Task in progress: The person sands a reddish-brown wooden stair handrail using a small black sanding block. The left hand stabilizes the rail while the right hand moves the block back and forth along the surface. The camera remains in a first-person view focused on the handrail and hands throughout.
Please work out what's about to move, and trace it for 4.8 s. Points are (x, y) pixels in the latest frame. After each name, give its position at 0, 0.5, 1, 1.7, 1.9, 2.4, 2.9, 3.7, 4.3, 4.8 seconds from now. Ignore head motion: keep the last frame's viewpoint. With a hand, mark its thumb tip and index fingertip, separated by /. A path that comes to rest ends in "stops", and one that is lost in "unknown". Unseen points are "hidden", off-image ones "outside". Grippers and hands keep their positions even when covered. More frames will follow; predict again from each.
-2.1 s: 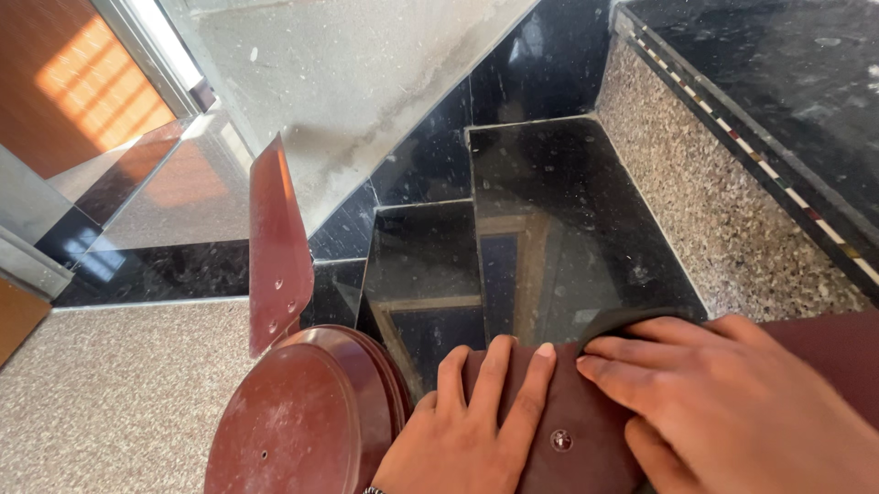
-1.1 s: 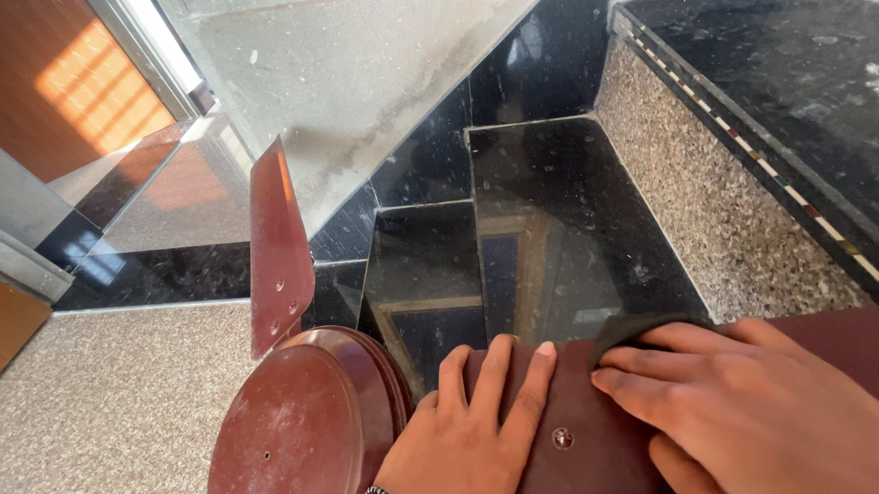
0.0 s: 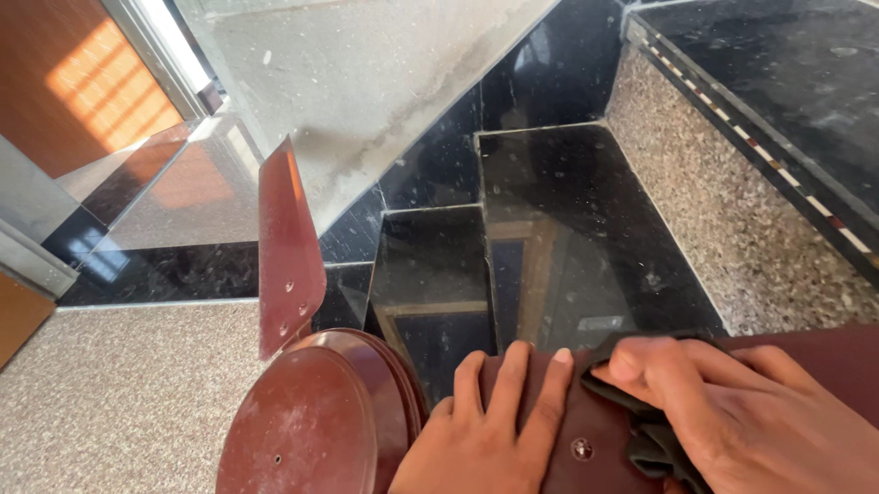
black sanding sheet: (643, 412) (626, 410) (617, 410) (617, 415) (648, 416) (634, 412) (836, 403) (843, 336) outside outside
left hand: (539, 431)/(560, 352) (538, 432)/(543, 350) (532, 431)/(539, 347) (533, 433)/(539, 347) (535, 441)/(543, 350) (535, 439)/(544, 347) (533, 431)/(543, 346) (525, 424)/(541, 355) (498, 399)/(521, 357) (487, 404)/(499, 363)
right hand: (642, 451)/(630, 353) (629, 466)/(614, 344) (643, 457)/(606, 351) (637, 467)/(600, 342) (644, 475)/(617, 346) (655, 473)/(618, 344) (679, 477)/(660, 360) (836, 425)/(779, 325) outside outside

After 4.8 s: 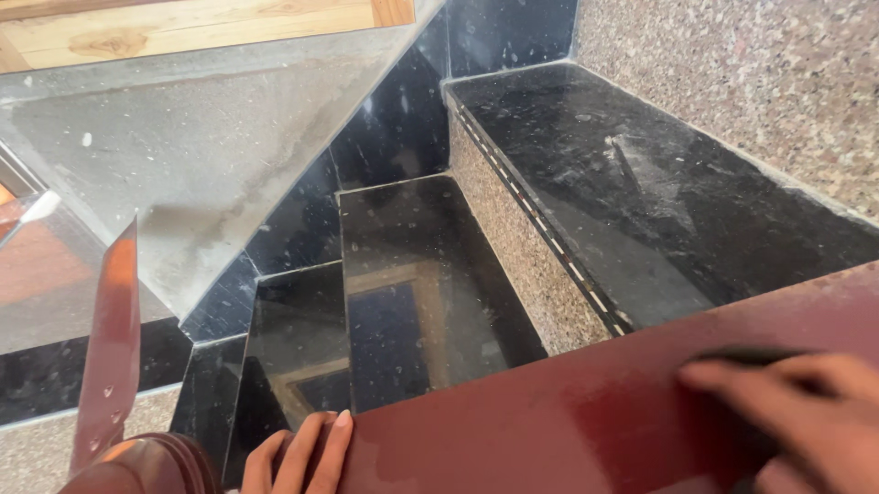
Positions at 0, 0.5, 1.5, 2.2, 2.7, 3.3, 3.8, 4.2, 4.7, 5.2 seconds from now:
black sanding sheet: (749, 377) (637, 374) (575, 385) (634, 363) (582, 375) (639, 383) (564, 404) (577, 406) (596, 416) (602, 426)
left hand: (331, 462)/(337, 419) (331, 464)/(335, 417) (332, 464)/(349, 405) (326, 465)/(348, 405) (317, 469)/(344, 407) (322, 475)/(351, 403) (327, 479)/(345, 409) (340, 488)/(344, 409) (345, 485)/(350, 404) (332, 476)/(350, 403)
right hand: (777, 456)/(704, 367) (641, 471)/(592, 376) (567, 472)/(533, 399) (644, 438)/(597, 365) (592, 470)/(554, 389) (654, 429)/(602, 350) (585, 464)/(528, 398) (599, 448)/(541, 382) (622, 453)/(571, 388) (593, 443)/(557, 355)

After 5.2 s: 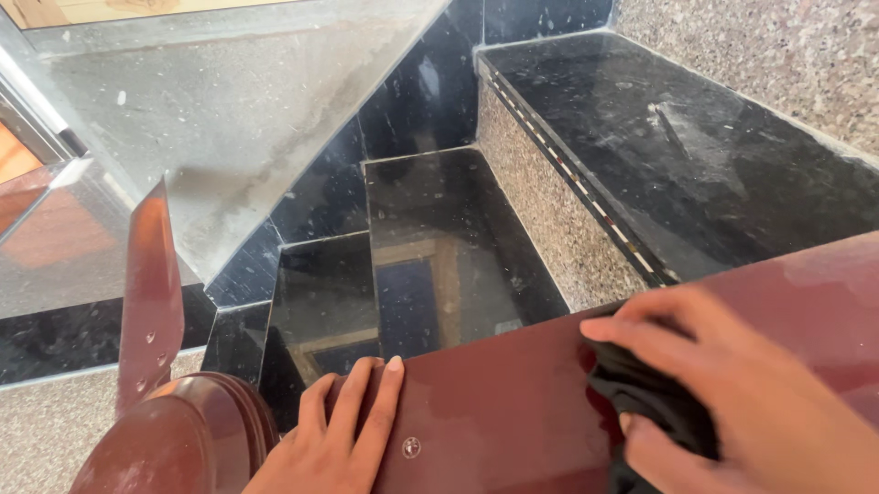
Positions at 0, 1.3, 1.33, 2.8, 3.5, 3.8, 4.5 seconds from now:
black sanding sheet: (652, 398) (592, 330) (609, 322) (597, 322) (586, 345) (644, 317) (715, 307)
left hand: (368, 432)/(387, 363) (369, 440)/(385, 366) (370, 441)/(384, 367) (382, 449)/(384, 367) (381, 440)/(387, 373) (373, 425)/(392, 363) (369, 423)/(388, 366)
right hand: (641, 414)/(605, 325) (638, 417)/(584, 347) (654, 409)/(597, 339) (630, 390)/(577, 328) (613, 429)/(569, 364) (672, 402)/(626, 349) (747, 368)/(691, 318)

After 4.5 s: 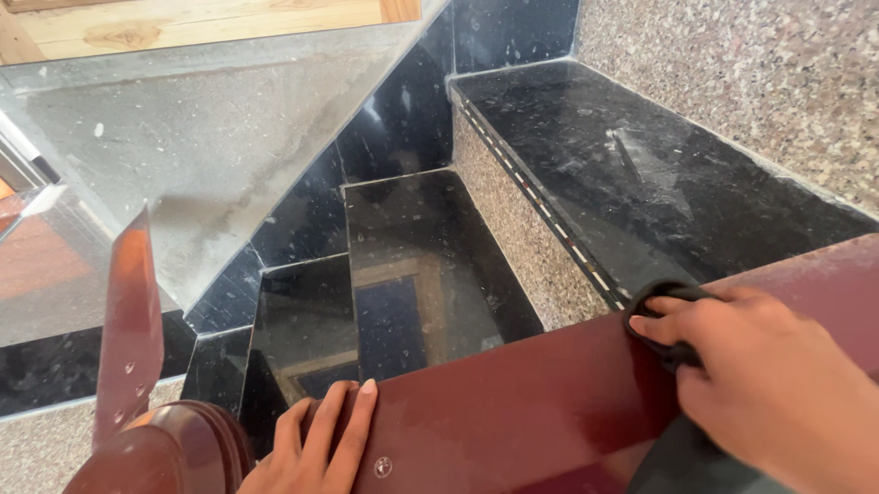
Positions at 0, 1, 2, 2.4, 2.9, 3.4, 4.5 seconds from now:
black sanding sheet: (668, 316) (681, 311) (705, 327) (704, 332) (686, 336) (715, 405) (772, 298)
left hand: (347, 443)/(365, 385) (350, 439)/(369, 384) (408, 450)/(408, 385) (543, 376)/(497, 336) (614, 317)/(558, 375) (609, 330)/(553, 379) (614, 327)/(559, 383)
right hand: (697, 371)/(648, 326) (713, 378)/(646, 330) (705, 389)/(676, 341) (703, 397)/(673, 347) (693, 404)/(655, 350) (706, 432)/(676, 401) (801, 356)/(740, 315)

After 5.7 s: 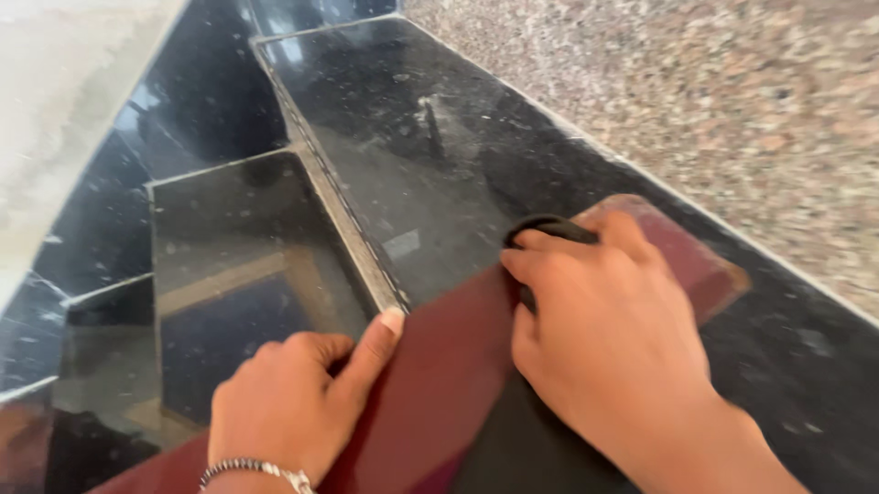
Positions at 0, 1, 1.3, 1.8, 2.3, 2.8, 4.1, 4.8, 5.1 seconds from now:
black sanding sheet: (547, 236) (472, 245) (499, 227) (512, 233) (500, 248) (472, 262) (502, 247) (464, 269) (515, 240)
left hand: (397, 320)/(353, 387) (352, 315)/(321, 375) (355, 315)/(327, 376) (362, 325)/(333, 387) (372, 323)/(341, 378) (368, 329)/(333, 398) (362, 327)/(333, 394) (366, 331)/(331, 398) (367, 329)/(338, 385)
right hand: (526, 299)/(507, 260) (460, 300)/(441, 281) (489, 270)/(483, 247) (500, 287)/(484, 256) (494, 319)/(468, 290) (464, 319)/(441, 292) (499, 307)/(471, 275) (458, 349)/(444, 310) (503, 316)/(485, 273)

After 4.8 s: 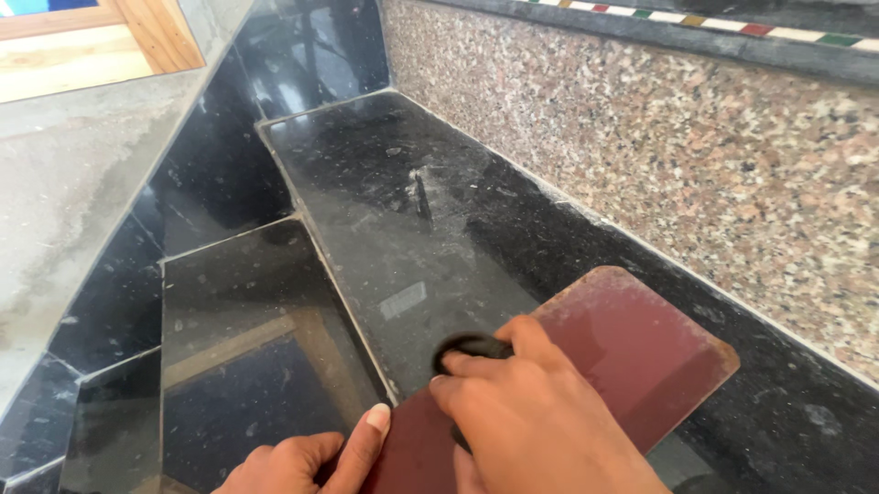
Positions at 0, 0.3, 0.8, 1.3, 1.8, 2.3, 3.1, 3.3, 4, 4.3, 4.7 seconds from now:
black sanding sheet: (470, 351) (517, 318) (476, 352) (496, 334) (522, 316) (526, 318) (545, 315) (477, 359) (492, 357) (501, 360) (488, 361)
left hand: (376, 417)/(344, 493) (378, 414)/(351, 476) (379, 415)/(349, 486) (372, 411)/(347, 468) (369, 412)/(347, 464) (373, 412)/(352, 471) (380, 413)/(357, 476) (379, 416)/(353, 481) (396, 420)/(349, 466) (426, 388)/(382, 322) (431, 325)/(392, 290)
right hand: (470, 439)/(453, 395) (513, 401)/(491, 354) (474, 438)/(461, 399) (489, 406)/(465, 372) (525, 387)/(499, 356) (519, 402)/(511, 375) (546, 400)/(531, 372) (486, 457)/(458, 405) (504, 445)/(463, 396) (517, 445)/(481, 406) (487, 442)/(451, 407)

